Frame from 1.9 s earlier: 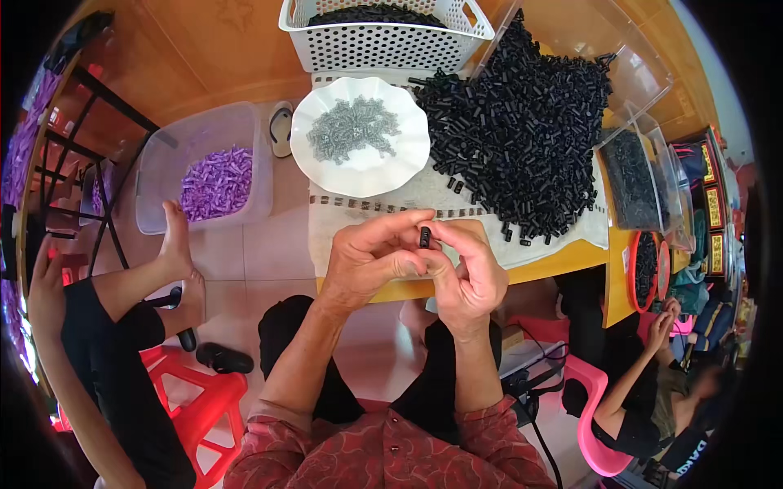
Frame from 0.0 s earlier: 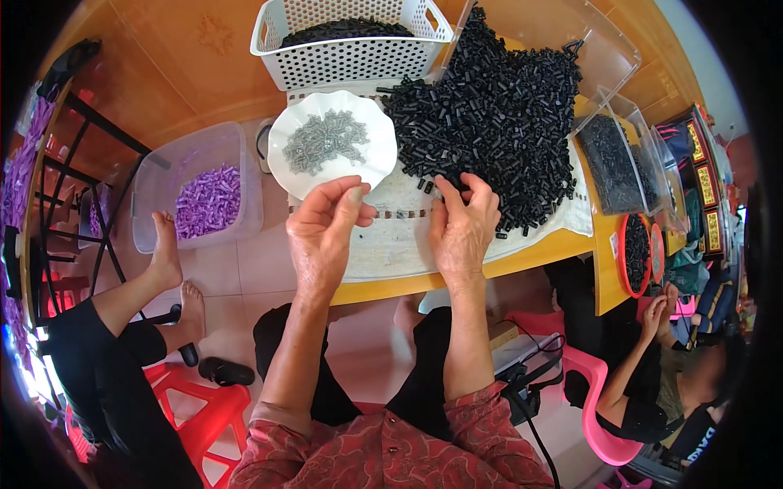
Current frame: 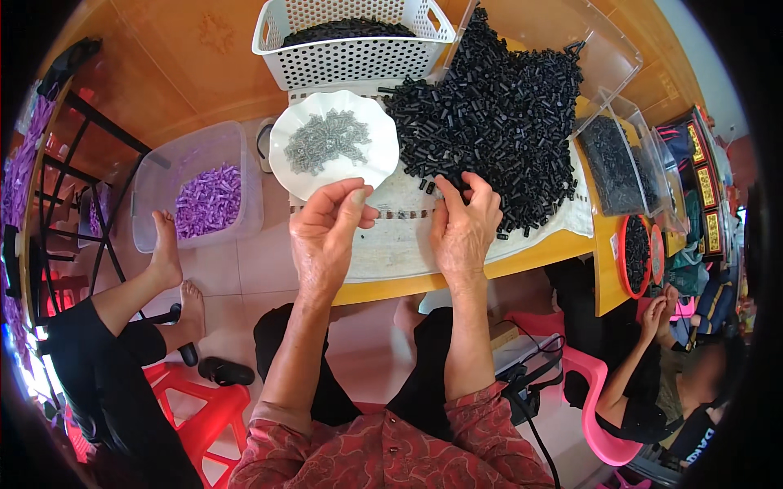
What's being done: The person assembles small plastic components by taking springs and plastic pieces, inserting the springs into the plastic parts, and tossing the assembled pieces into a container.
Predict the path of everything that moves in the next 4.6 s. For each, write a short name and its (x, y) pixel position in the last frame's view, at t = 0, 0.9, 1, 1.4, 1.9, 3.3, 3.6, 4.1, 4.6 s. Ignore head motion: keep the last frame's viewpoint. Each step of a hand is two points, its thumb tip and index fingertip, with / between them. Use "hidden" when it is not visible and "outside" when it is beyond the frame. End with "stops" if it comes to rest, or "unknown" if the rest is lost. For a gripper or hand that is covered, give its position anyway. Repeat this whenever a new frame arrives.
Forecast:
small black plastic piece: hidden hidden hidden hidden (421, 200) (412, 216) (403, 222) (390, 219) (388, 219)
left hand: (353, 191)/(358, 181) (352, 208)/(357, 197) (356, 209)/(361, 199) (373, 218)/(376, 209) (379, 221)/(382, 212) (387, 228)/(392, 208) (394, 232)/(400, 210) (381, 222)/(386, 211) (373, 219)/(380, 206)
right hand: (445, 206)/(445, 183) (457, 209)/(450, 195) (450, 205)/(444, 188) (440, 200)/(441, 189) (434, 216)/(438, 204) (417, 218)/(418, 202) (408, 225)/(410, 208) (413, 224)/(409, 207) (408, 229)/(407, 213)

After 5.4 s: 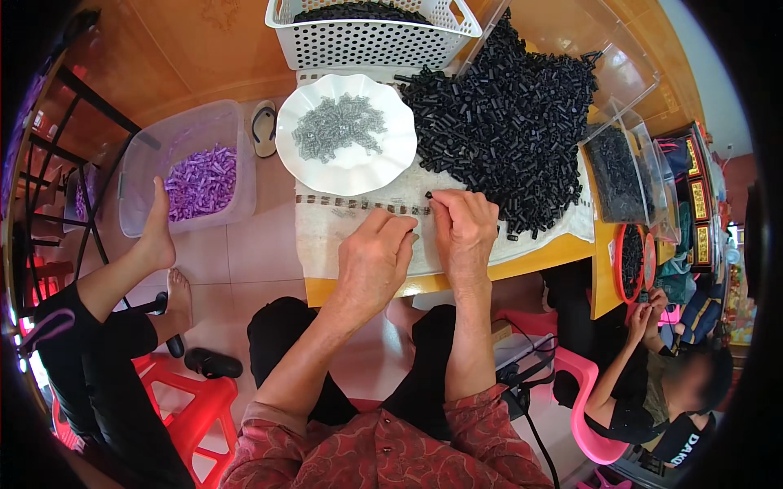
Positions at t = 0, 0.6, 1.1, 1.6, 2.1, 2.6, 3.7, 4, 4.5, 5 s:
small black plastic piece: hidden hidden hidden hidden hidden hidden (410, 229) (410, 229) (423, 215) (425, 222)
black plastic housing: (429, 196) (423, 213) (404, 215) (412, 216) (409, 220) (413, 224) (393, 206) (396, 207) (403, 210) (407, 218)
left hand: (409, 237)/(412, 223) (408, 227)/(412, 202) (393, 213)/(408, 199) (402, 224)/(411, 201) (407, 228)/(411, 202) (409, 231)/(416, 209) (377, 206)/(392, 193) (378, 206)/(392, 192) (386, 212)/(399, 196) (399, 223)/(407, 201)
right hand: (438, 203)/(440, 196) (430, 221)/(433, 208) (433, 221)/(436, 210) (425, 225)/(427, 213) (424, 226)/(425, 215) (424, 230)/(427, 217) (425, 233)/(421, 224) (424, 233)/(422, 223) (430, 229)/(430, 214) (427, 235)/(432, 217)

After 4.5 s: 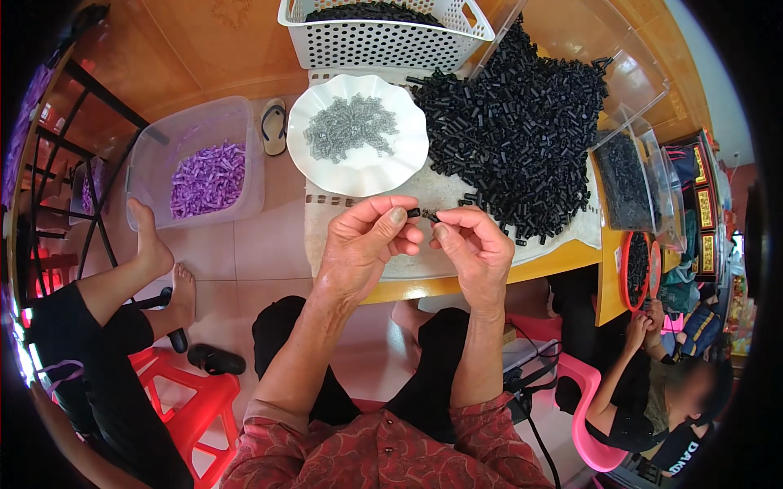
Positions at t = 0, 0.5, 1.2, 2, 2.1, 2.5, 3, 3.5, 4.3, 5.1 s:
black plastic housing: (414, 213) (417, 221) (418, 222) (417, 231) (422, 232) (422, 236) (420, 228) (422, 230) (424, 234) (424, 242)
left hand: (396, 214)/(410, 199) (409, 226)/(418, 204) (411, 228)/(420, 208) (410, 232)/(421, 217) (413, 232)/(423, 216) (413, 235)/(424, 209) (407, 228)/(416, 211) (407, 233)/(419, 214) (413, 233)/(424, 220) (417, 235)/(421, 192)
right hand: (440, 232)/(440, 217) (437, 238)/(443, 220) (431, 236)/(435, 225) (424, 245)/(433, 234) (424, 249)/(437, 235) (423, 251)/(442, 222) (424, 244)/(438, 230) (427, 249)/(437, 241) (427, 248)/(435, 241) (416, 261)/(431, 214)

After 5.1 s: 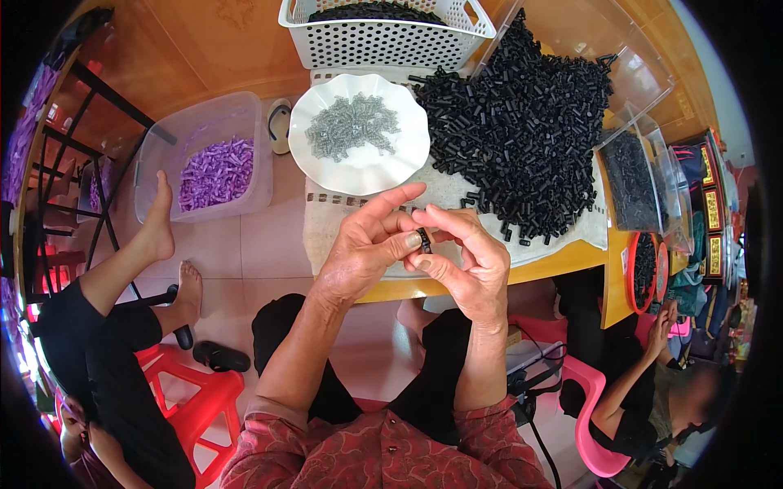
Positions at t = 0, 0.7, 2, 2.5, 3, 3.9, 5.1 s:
left hand: (416, 234)/(421, 191) (431, 269)/(435, 209) (410, 171)/(413, 156) (409, 40)/(402, 41) (355, 169)/(361, 156) (359, 183)/(365, 176) (398, 207)/(404, 198)
right hand: (416, 260)/(431, 213) (421, 254)/(442, 219) outside outside (456, 338)/(452, 354) (465, 221)/(466, 209) (451, 214)/(456, 201)

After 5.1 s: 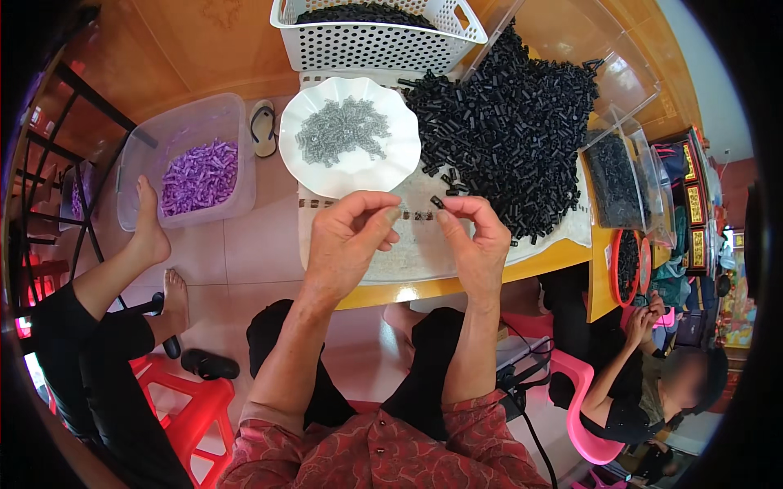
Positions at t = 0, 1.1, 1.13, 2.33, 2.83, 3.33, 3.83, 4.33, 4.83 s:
black plastic housing: (437, 202) (390, 203) (387, 203) (406, 211) (414, 219) stops
small black plastic piece: hidden hidden hidden hidden hidden hidden hidden (448, 206) (441, 223)
left hand: (391, 212)/(397, 202) (373, 197)/(387, 189) (371, 197)/(385, 188) (392, 208)/(405, 195) (401, 217)/(414, 203) (401, 214)/(416, 204) (392, 208)/(406, 199) (403, 217)/(412, 196) (401, 216)/(412, 197)
right hand: (442, 217)/(447, 205) (450, 220)/(451, 211) (448, 221)/(450, 212) (425, 235)/(429, 230) (426, 235)/(430, 232) (455, 228)/(459, 225) (471, 218)/(474, 213) (453, 215)/(459, 210) (443, 233)/(449, 219)

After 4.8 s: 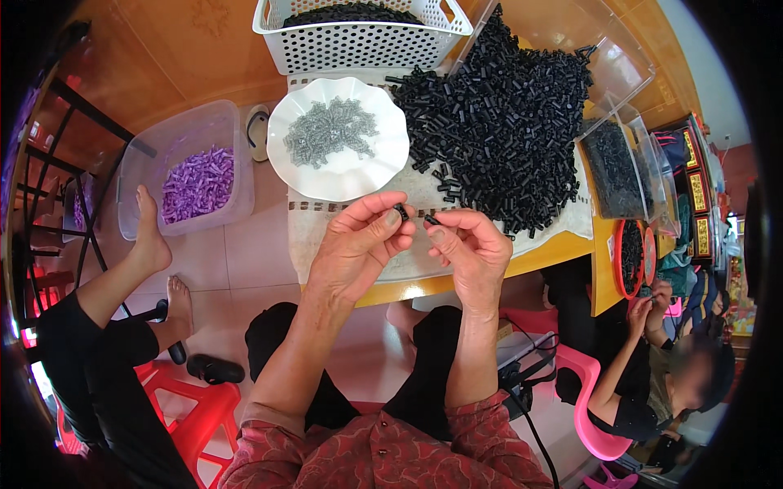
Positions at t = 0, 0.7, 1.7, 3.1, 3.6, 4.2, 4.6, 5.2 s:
small black plastic piece: (431, 220) (416, 226) (416, 231) hidden hidden hidden hidden hidden
right hand: (433, 230)/(439, 216) (419, 236)/(424, 224) (417, 235)/(428, 232) (408, 238)/(424, 235) (407, 235)/(418, 229) (408, 236)/(423, 230) (410, 238)/(426, 234) (408, 242)/(423, 239)

